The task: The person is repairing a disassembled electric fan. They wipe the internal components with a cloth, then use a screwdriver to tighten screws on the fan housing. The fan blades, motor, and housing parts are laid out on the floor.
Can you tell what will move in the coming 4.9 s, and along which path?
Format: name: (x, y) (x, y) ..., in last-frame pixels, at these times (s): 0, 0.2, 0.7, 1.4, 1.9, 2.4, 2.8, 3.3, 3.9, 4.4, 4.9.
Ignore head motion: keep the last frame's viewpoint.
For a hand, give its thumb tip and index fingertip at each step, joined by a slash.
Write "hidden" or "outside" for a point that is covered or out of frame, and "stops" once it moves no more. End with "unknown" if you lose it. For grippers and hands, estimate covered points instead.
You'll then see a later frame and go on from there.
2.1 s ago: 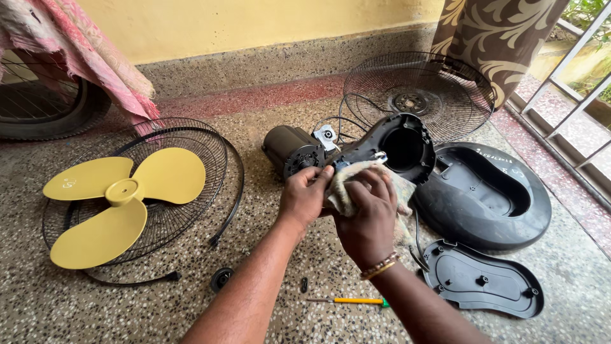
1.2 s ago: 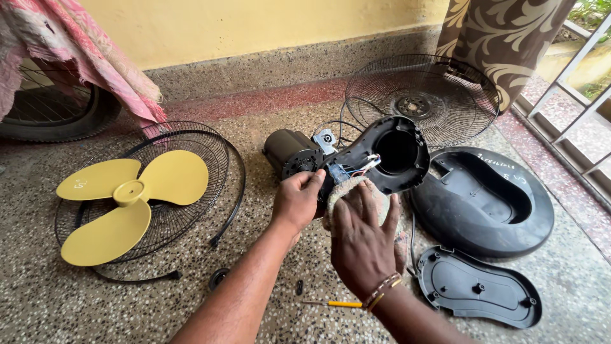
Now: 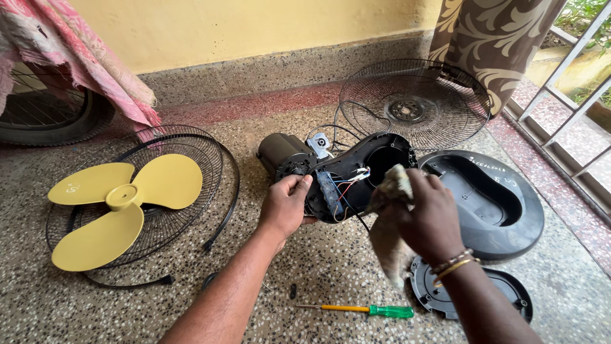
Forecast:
patterned cleaning cloth: (390, 205) (382, 193) (405, 200) (372, 209) (374, 209) (508, 186) (389, 198) (447, 214) (373, 179) (359, 183) (357, 177)
black fan stand housing with attached motor: (361, 178) (361, 176) (360, 189) (366, 186) (366, 187) (364, 191) (354, 181) (357, 189) (361, 185) (365, 195) (361, 199)
left hand: (309, 177)/(315, 186) (309, 176)/(313, 185) (312, 180)/(309, 182) (319, 178)/(314, 184) (319, 179)/(315, 184) (316, 180)/(311, 184) (306, 173)/(304, 180) (308, 176)/(305, 182) (323, 181)/(320, 180) (334, 200)/(331, 197) (330, 195)/(326, 195)
right hand: (396, 205)/(404, 181) (357, 212)/(368, 192) (423, 174)/(409, 183) (341, 230)/(345, 217) (351, 238)/(359, 219) (511, 163)/(508, 169) (359, 232)/(378, 211) (509, 182)/(476, 189) (350, 209)/(374, 217) (337, 199)/(338, 184) (347, 200)/(347, 180)

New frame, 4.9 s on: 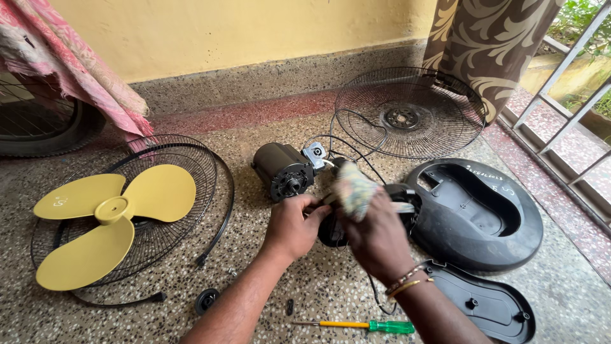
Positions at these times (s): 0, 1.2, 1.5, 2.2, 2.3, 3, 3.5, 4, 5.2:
patterned cleaning cloth: (354, 191) (409, 212) (394, 180) (397, 179) (391, 186) (442, 194) (404, 180) (401, 175) (452, 211)
black fan stand housing with attached motor: (358, 212) (347, 203) (346, 201) (351, 200) (352, 201) (345, 194) (344, 192) (346, 196) (351, 195)
left hand: (327, 208)/(322, 208) (295, 196)/(295, 200) (295, 195)/(293, 197) (305, 193)/(301, 195) (305, 194)/(303, 194) (286, 190)/(285, 192) (287, 189)/(286, 190) (293, 196)/(293, 200) (294, 191)/(297, 196)
right hand: (344, 214)/(344, 193) (413, 196)/(415, 192) (382, 198)/(393, 185) (389, 211)/(383, 185) (389, 210)/(382, 190) (487, 176)/(483, 172) (384, 207)/(392, 194) (381, 210)/(401, 194) (489, 189)/(485, 193)

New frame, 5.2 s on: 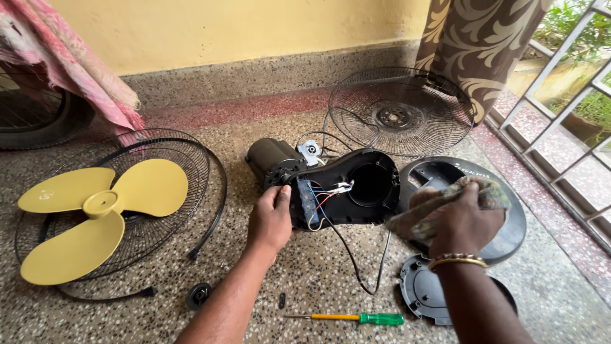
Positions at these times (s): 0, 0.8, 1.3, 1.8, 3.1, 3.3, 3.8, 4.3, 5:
patterned cleaning cloth: (441, 205) (404, 202) (377, 204) (355, 238) (328, 227) (325, 227) (315, 271) (332, 240) (311, 283)
black fan stand housing with attached motor: (344, 190) (344, 194) (348, 200) (361, 194) (364, 200) (362, 197) (352, 189) (353, 189) (360, 192)
left hand: (288, 186)/(291, 191) (289, 190)/(295, 196) (298, 193)/(296, 200) (312, 198)/(315, 208) (307, 216)/(314, 222) (306, 214)/(313, 221) (295, 204)/(304, 208) (295, 205)/(305, 208) (308, 197)/(313, 202)
right hand: (476, 184)/(472, 188) (385, 205)/(385, 206) (373, 203)/(373, 207) (346, 224)/(341, 238) (317, 259)/(320, 248) (316, 261)/(321, 236) (325, 261)/(317, 263) (310, 264)/(325, 247) (332, 266)/(320, 265)

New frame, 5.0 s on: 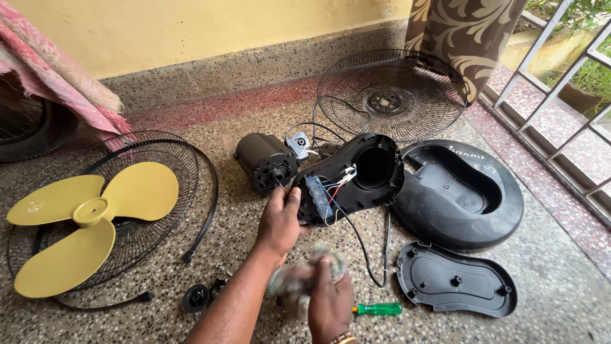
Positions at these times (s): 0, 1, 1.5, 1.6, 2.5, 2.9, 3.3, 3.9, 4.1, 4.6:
patterned cleaning cloth: (305, 275) (329, 251) (308, 251) (307, 250) (297, 190) (301, 201) (296, 220) (307, 178) (291, 204) (428, 176)
black fan stand housing with attached motor: (349, 180) (355, 194) (343, 186) (339, 185) (334, 179) (343, 179) (340, 197) (333, 207) (332, 203) (328, 217)
left hand: (296, 189)/(303, 193) (314, 205)/(305, 209) (292, 196)/(296, 201) (284, 198)/(291, 198) (276, 205)/(289, 195) (283, 209)/(295, 194) (284, 216)/(290, 202) (291, 215)/(289, 197) (285, 219)/(287, 205) (289, 236)/(282, 206)
right hand: (325, 257)/(313, 257) (314, 255)/(326, 256) (295, 254)/(307, 258) (295, 253)/(303, 256) (289, 212)/(290, 215) (292, 215)/(291, 214) (301, 215)/(299, 219) (307, 207)/(310, 199) (317, 208)/(300, 199) (471, 167)/(466, 157)

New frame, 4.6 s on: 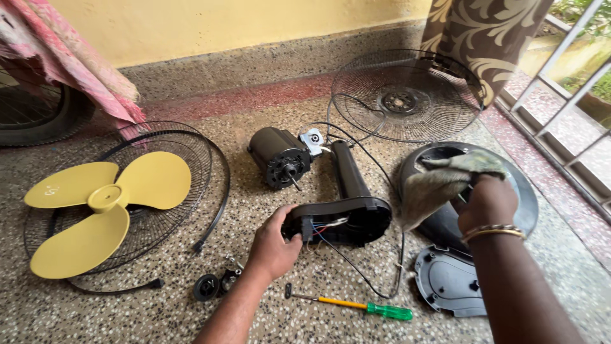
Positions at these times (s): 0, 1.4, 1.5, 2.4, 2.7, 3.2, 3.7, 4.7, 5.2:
patterned cleaning cloth: (441, 182) (288, 292) (278, 304) (264, 336) (264, 336) (264, 336) (264, 336) hidden hidden
black fan stand housing with attached motor: (340, 218) (333, 225) (333, 225) (336, 218) (323, 222) (313, 216) (309, 212) stops
black power cord: (386, 295) (386, 295) (386, 295) (403, 218) (384, 191) (383, 191) (383, 189) (381, 184) (383, 184)
left hand: (300, 235)/(293, 205) (270, 240)/(284, 245) (286, 281)/(281, 280) (329, 216)/(328, 196) (310, 219)/(314, 200) (304, 212)/(305, 191) (324, 201)/(321, 178) (343, 208)/(317, 183) (341, 206)/(315, 182)
right hand: (483, 175)/(478, 164) (288, 286)/(286, 265) (288, 301)/(281, 276) (380, 237)/(379, 239) (363, 220)/(367, 217) (357, 220)/(360, 217) (354, 215)/(359, 208) (352, 205)/(355, 203) (352, 208)/(356, 204)

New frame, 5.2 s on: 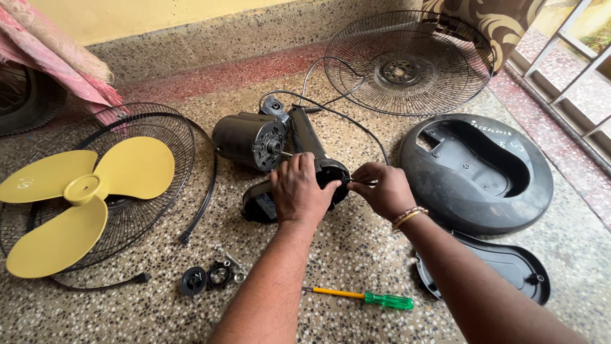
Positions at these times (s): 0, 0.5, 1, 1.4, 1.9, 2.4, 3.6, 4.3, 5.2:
black power cord: (386, 158) (386, 155) (389, 172) stops
small black cord clamp: hidden hidden hidden hidden hidden (347, 205) (346, 181) (348, 181) (355, 176)
right hand: (351, 186)/(356, 181) (353, 182)/(355, 178) (337, 224)/(342, 212) (288, 272)/(283, 268) (286, 270)/(286, 265) (356, 210)/(356, 208) (350, 183)/(351, 184) (348, 183)/(350, 184) (353, 182)/(352, 173)

